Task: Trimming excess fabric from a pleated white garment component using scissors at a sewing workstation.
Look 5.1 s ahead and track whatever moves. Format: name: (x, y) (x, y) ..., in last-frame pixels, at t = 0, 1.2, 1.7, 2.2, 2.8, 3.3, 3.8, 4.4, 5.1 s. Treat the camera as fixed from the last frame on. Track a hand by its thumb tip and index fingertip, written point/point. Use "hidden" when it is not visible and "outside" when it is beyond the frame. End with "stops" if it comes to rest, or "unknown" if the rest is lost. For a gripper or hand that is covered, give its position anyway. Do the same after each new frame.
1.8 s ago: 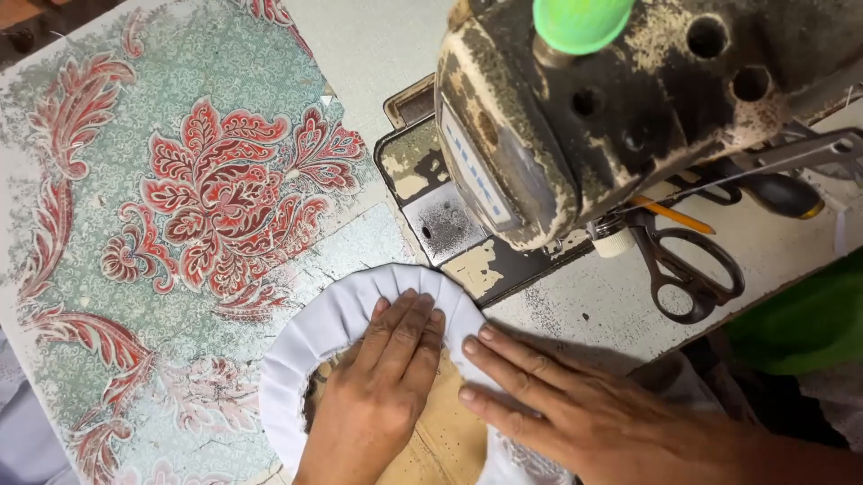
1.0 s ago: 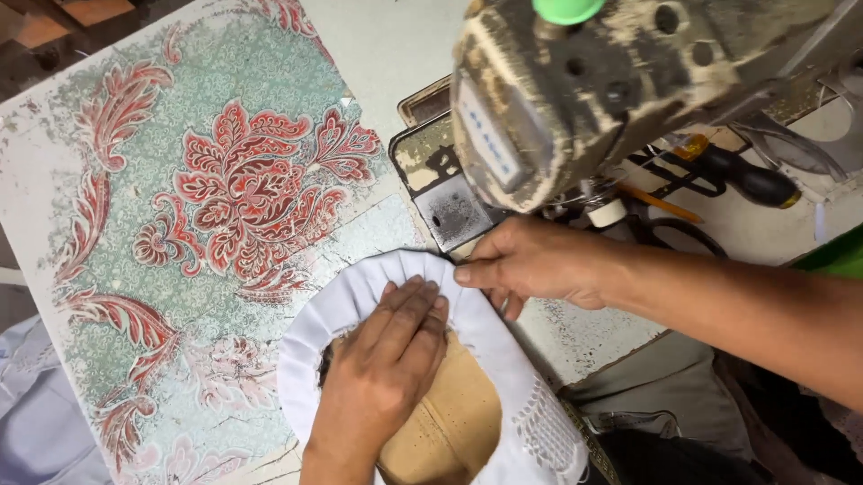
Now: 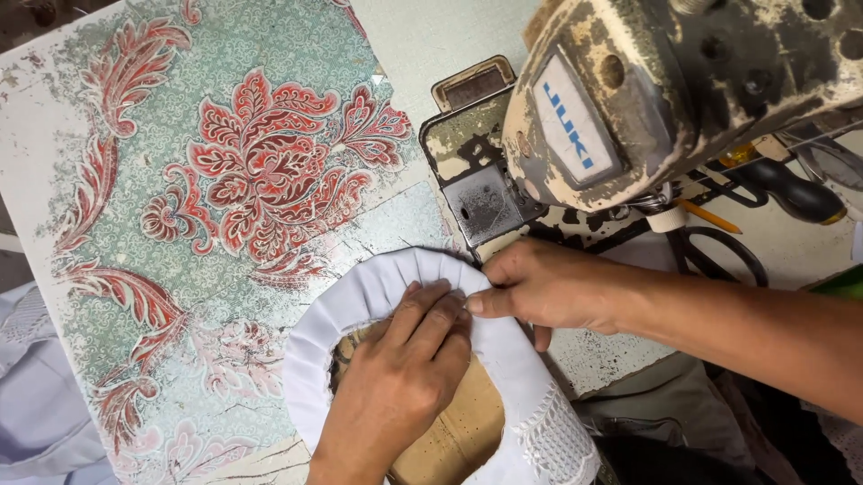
white pleated fabric piece with lace trim: (409, 272) (359, 330) (361, 318) (350, 326) (343, 332) (335, 335) (348, 324) (363, 329) (385, 307)
brown cardboard template: (454, 408) (443, 454) (416, 426) (401, 447) (395, 460) (397, 462) (399, 453) (397, 438) (415, 414)
left hand: (461, 324)/(454, 331) (444, 416)/(443, 385) (360, 407)/(344, 360) (356, 465)/(337, 406) (314, 478)/(286, 419) outside/(326, 438) outside/(327, 465) outside/(337, 459) outside/(342, 452)
right hand: (467, 306)/(489, 322) (497, 410)/(449, 367) (446, 406)/(393, 355) (424, 402)/(352, 362) (422, 411)/(327, 399) (420, 416)/(323, 420) (415, 419)/(329, 417) (392, 438)/(389, 436) outside/(461, 464)

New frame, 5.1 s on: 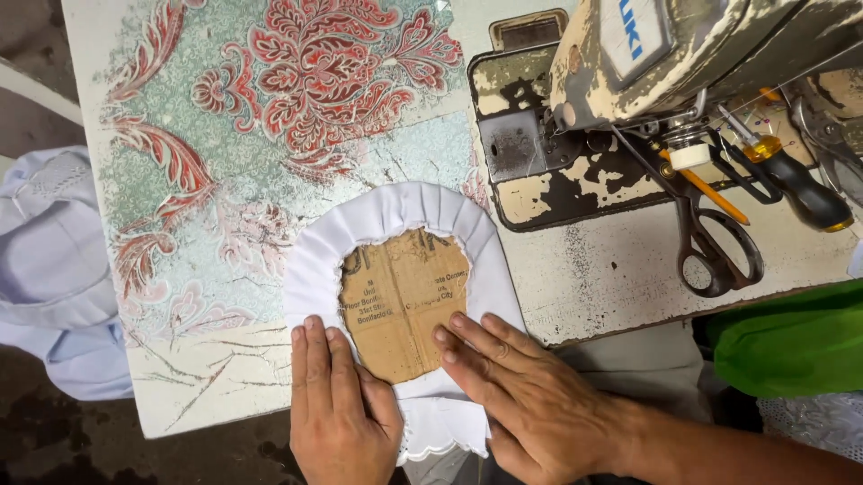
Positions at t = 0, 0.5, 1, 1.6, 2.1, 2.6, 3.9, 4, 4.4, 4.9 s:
white pleated fabric piece with lace trim: (402, 210) (411, 206) (420, 196) (412, 201) (407, 195) (411, 200) (388, 202) stops
brown cardboard template: (407, 313) (406, 306) (362, 268) (354, 269) (461, 323) (443, 319) (419, 309) stops
left hand: (355, 367)/(334, 330) (362, 354)/(332, 322) (466, 292)/(495, 233) (463, 268)/(471, 239) (463, 274)/(464, 240) (435, 258)/(438, 227) (380, 242)/(387, 230) (383, 243)/(386, 231) (388, 269)/(392, 224) (374, 267)/(386, 239)
right hand: (493, 424)/(441, 357) (446, 395)/(439, 376) (465, 382)/(437, 370) (471, 376)/(436, 355) (476, 306)/(463, 255) (462, 307)/(448, 260) (455, 295)/(406, 235) (454, 297)/(406, 237) (452, 287)/(404, 238) (439, 279)/(395, 234)

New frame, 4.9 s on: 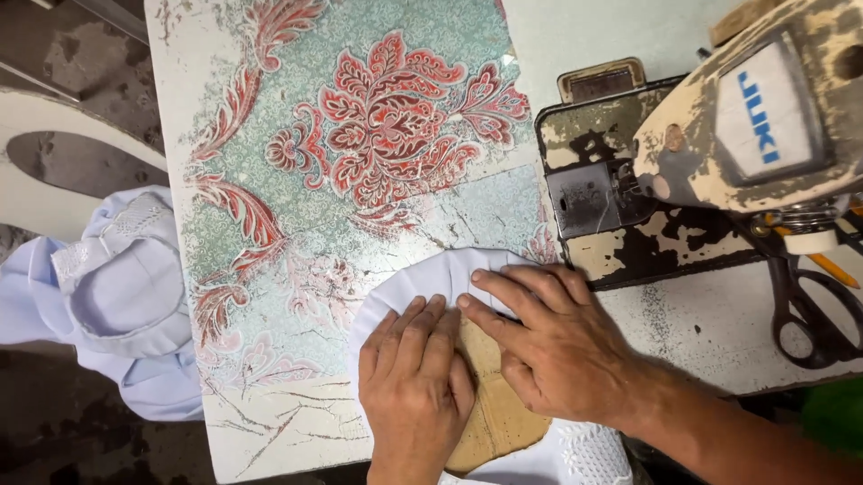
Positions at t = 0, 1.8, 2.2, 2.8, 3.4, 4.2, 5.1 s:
white pleated fabric piece with lace trim: (452, 273) (491, 290) (474, 286) (480, 282) (485, 284) (485, 283) (480, 278)
brown cardboard template: (488, 391) (525, 409) (517, 410) (525, 405) (525, 414) (521, 420) (518, 406)
screwdriver with black and yellow handle: hidden hidden (678, 395) (661, 407) (635, 425) (633, 428) (618, 408)
left hand: (444, 339)/(456, 310) (461, 350)/(469, 313) (453, 353)/(465, 309) (460, 350)/(474, 304) (461, 349)/(475, 305) (458, 348)/(470, 305) (453, 344)/(466, 299)

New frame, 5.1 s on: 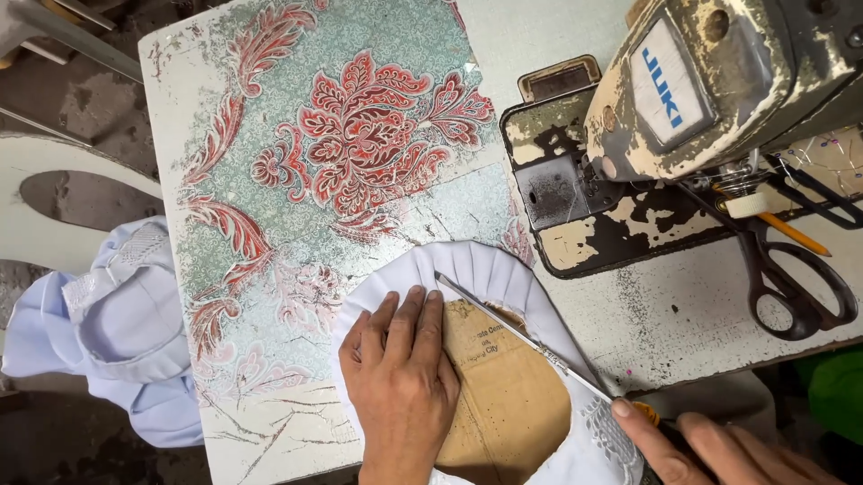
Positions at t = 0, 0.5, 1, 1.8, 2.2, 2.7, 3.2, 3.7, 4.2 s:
white pleated fabric piece with lace trim: (449, 269) (454, 270) (458, 269) (456, 270) (458, 270) (452, 271) (437, 284) stops
screwdriver with black and yellow handle: (587, 384) (588, 388) (632, 412) (612, 392) (691, 411) (725, 430) (597, 354) (585, 366) (578, 365)
right hand: (685, 456)/(626, 392) (672, 454)/(595, 387) (700, 480)/(636, 402) (693, 468)/(620, 382) (769, 467)/(675, 397) (773, 474)/(718, 425) (717, 404)/(629, 351) (714, 418)/(628, 371) (707, 414)/(625, 374)

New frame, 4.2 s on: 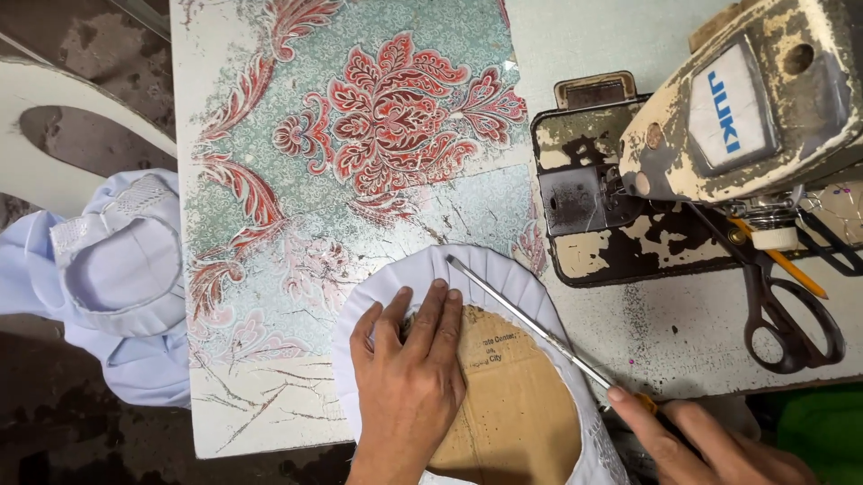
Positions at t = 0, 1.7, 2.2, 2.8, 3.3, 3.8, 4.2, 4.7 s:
white pleated fabric piece with lace trim: (452, 272) (471, 291) (454, 286) (462, 282) (463, 281) (457, 291) (466, 283) (470, 273)
brown cardboard template: (502, 397) (487, 434) (476, 427) (498, 453) (499, 440) (513, 426) (526, 424) (523, 408)
screwdriver with black and yellow handle: (596, 375) outside stops
left hand: (444, 334)/(455, 292) (433, 316)/(399, 279) (427, 315)/(435, 286) (432, 300)/(430, 310) (422, 298)/(431, 297) (444, 322)/(441, 293) (445, 316)/(454, 287) (445, 318)/(460, 292)
right hand: (699, 438)/(626, 390) (812, 368)/(809, 325) (496, 299)/(479, 305) (497, 263)/(499, 289) (498, 257)/(506, 287) (507, 280)/(484, 288) (499, 300)/(490, 303) (510, 299)/(497, 306)

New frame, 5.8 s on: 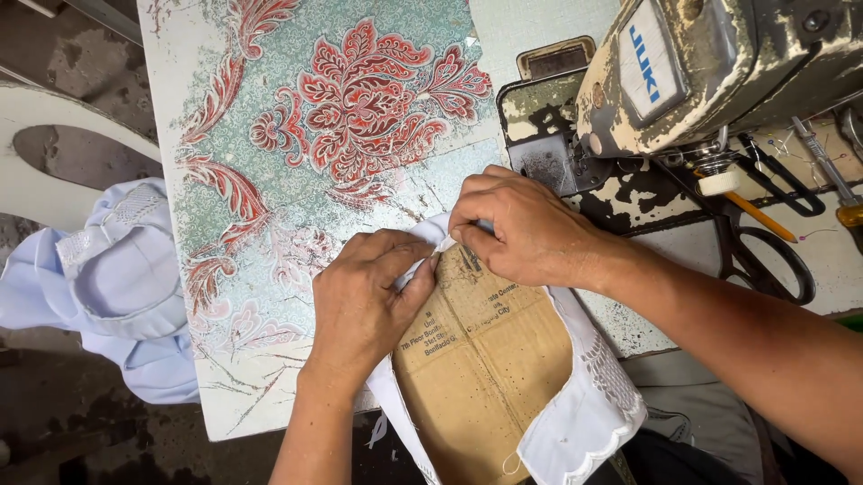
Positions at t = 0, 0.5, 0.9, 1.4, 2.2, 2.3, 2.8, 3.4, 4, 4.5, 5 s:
white pleated fabric piece with lace trim: (436, 234) (442, 238) (448, 234) (442, 237) (489, 284) (487, 283) (511, 320) (518, 322) (519, 319) (519, 326) (501, 316)
brown cardboard template: (479, 357) (491, 362) (495, 358) (487, 352) (531, 399) (526, 382) (557, 433) (558, 438) (555, 424) (552, 423) (531, 419)
left hand: (432, 258)/(434, 257) (434, 272)/(442, 267) (441, 272)/(451, 251) (410, 241)/(408, 218) (452, 325)/(452, 280) (454, 332)/(450, 303) (472, 364)/(451, 334) (493, 359)/(463, 339) (487, 353)/(473, 335) (447, 381)/(462, 339) (391, 380)/(402, 334)
right hand: (463, 228)/(469, 243) (477, 258)/(470, 269) (520, 285)/(472, 260) (508, 284)/(468, 257) (532, 300)/(509, 283) (526, 299)/(513, 280) (540, 340)/(536, 298) (552, 337)/(550, 300) (562, 327)/(556, 288) (578, 324)/(573, 286) (612, 325)/(564, 298)

